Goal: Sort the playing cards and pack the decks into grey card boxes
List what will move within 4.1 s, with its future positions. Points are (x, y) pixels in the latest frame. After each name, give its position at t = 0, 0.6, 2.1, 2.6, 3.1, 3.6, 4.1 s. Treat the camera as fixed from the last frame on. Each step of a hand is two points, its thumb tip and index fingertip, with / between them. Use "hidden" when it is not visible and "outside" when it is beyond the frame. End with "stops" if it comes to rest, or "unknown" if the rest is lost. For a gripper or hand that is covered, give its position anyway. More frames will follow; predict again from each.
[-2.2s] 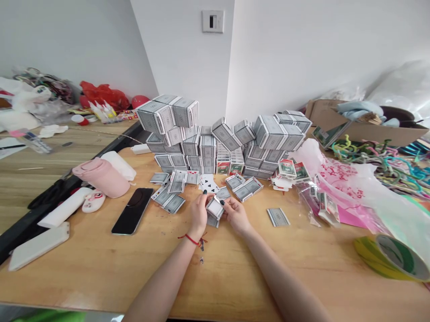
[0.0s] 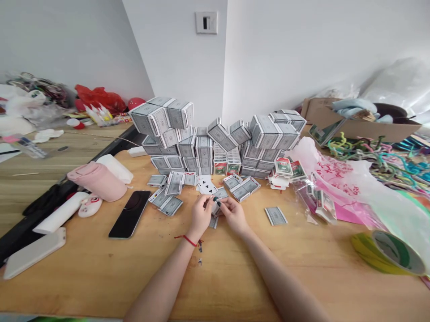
folded grey-backed card piece: (216, 207) (218, 207) (221, 205) (219, 198) (217, 202) (219, 206) (219, 205)
right hand: (220, 204)/(218, 204) (227, 202)/(225, 203) (229, 198)/(227, 199) (223, 203)/(223, 195) (225, 202)/(223, 192) (224, 200)/(219, 199) (225, 199)/(219, 198)

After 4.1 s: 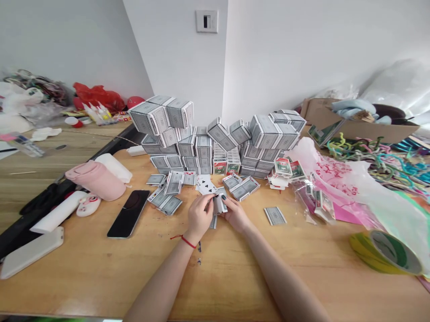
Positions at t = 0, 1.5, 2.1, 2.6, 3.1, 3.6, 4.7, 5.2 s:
folded grey-backed card piece: (219, 205) (220, 202) (218, 204) (219, 206) (221, 210) (229, 201) (221, 201) (218, 200)
left hand: (212, 203)/(216, 197) (220, 211)/(218, 211) (217, 213)/(216, 214) (216, 214)/(215, 214) (219, 217)/(218, 218) (219, 206)/(219, 206) (221, 213)/(216, 209) (217, 211)/(218, 211)
right hand: (224, 199)/(218, 198) (225, 200)/(228, 202) (222, 202)/(224, 206) (221, 202)/(223, 207) (220, 206)/(218, 208) (224, 200)/(228, 192) (225, 203)/(225, 189) (226, 199)/(222, 192)

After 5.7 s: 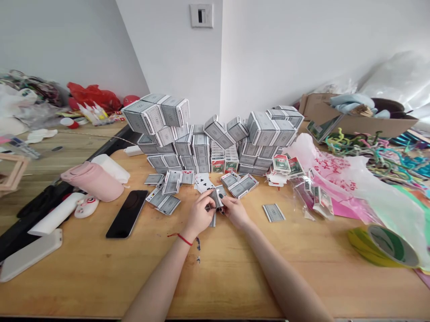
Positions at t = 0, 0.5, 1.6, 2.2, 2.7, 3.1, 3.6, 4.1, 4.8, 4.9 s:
folded grey-backed card piece: (216, 199) (216, 199) (218, 203) (212, 199) (212, 200) (218, 202) (215, 208) (215, 207) (221, 207) (221, 206)
left hand: (212, 209)/(215, 210) (212, 210)/(216, 210) (218, 211)/(221, 194) (211, 205)/(213, 189) (211, 207)/(216, 192) (216, 204)/(217, 192) (212, 200)/(214, 208) (211, 199)/(213, 199) (205, 198)/(206, 193) (206, 198)/(207, 191)
right hand: (222, 198)/(222, 205) (221, 198)/(222, 210) (223, 197)/(223, 206) (217, 204)/(215, 200) (218, 207)/(215, 205) (223, 199)/(222, 204) (219, 202)/(218, 214) (219, 202)/(220, 215) (227, 198)/(228, 200) (228, 198)/(230, 194)

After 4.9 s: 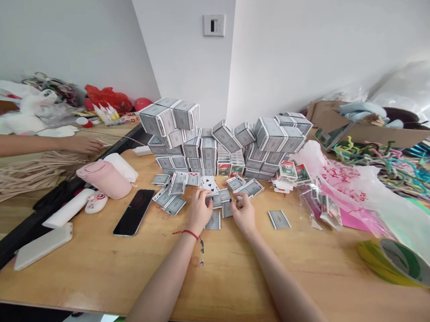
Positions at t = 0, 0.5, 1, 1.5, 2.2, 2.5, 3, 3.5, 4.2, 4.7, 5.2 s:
five of clubs playing card: (210, 186) (210, 186) (211, 187) (210, 190) (230, 198) (233, 198) (230, 197) (229, 198) (227, 195) (222, 200) (221, 203)
black-suit playing card: hidden hidden hidden hidden (209, 184) (210, 186) (210, 186) (213, 188) (220, 197) (215, 197) (216, 197)
folded grey-backed card piece: (214, 221) (212, 229) stops
small folded grey-backed card: (216, 201) (215, 210) (214, 207) (214, 207) (214, 207) (214, 207) (214, 207) (214, 207) (214, 207) hidden hidden
left hand: (211, 200)/(213, 193) (215, 201)/(217, 198) (213, 199)/(213, 189) (209, 196)/(212, 190) (216, 202)/(222, 195) (215, 200)/(216, 188) (215, 198)/(217, 195) (213, 198)/(216, 196) (226, 212)/(232, 208) (212, 199)/(210, 189) (213, 202)/(215, 199)
right hand: (234, 202)/(235, 198) (235, 202)/(233, 202) (233, 203)/(231, 203) (231, 203)/(229, 202) (239, 196)/(236, 203) (241, 195)/(238, 203) (239, 196)/(239, 205) (235, 197)/(236, 205) (233, 200)/(231, 202) (230, 202)/(230, 201) (229, 203)/(231, 198)

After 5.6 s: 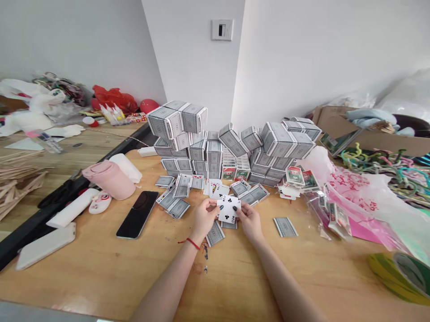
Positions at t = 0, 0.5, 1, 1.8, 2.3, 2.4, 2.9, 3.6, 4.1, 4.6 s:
left hand: (221, 208)/(219, 205) (219, 205)/(219, 199) (221, 206)/(220, 203) (221, 207)/(219, 204) (221, 207)/(219, 204) (221, 207)/(219, 204) (221, 207)/(220, 204) (219, 208)/(222, 204) (222, 211)/(227, 209) (229, 212)/(231, 208)
right hand: (236, 208)/(234, 203) (237, 207)/(235, 202) (237, 207)/(235, 205) (238, 207)/(235, 206) (238, 207)/(235, 207) (238, 207)/(235, 207) (237, 208)/(234, 207) (235, 210)/(233, 211) (236, 210)/(233, 211) (237, 210)/(236, 214)

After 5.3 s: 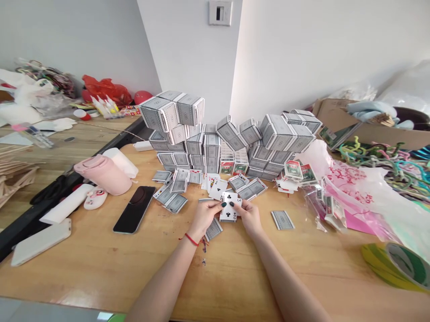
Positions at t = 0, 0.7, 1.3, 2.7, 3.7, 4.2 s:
left hand: (227, 206)/(227, 209) (221, 202)/(219, 212) (219, 202)/(216, 217) (231, 213)/(229, 216) (225, 208)/(224, 216) (225, 208)/(223, 215)
right hand: (234, 204)/(233, 208) (230, 206)/(230, 208) (225, 210)/(227, 211) (236, 207)/(233, 205) stops

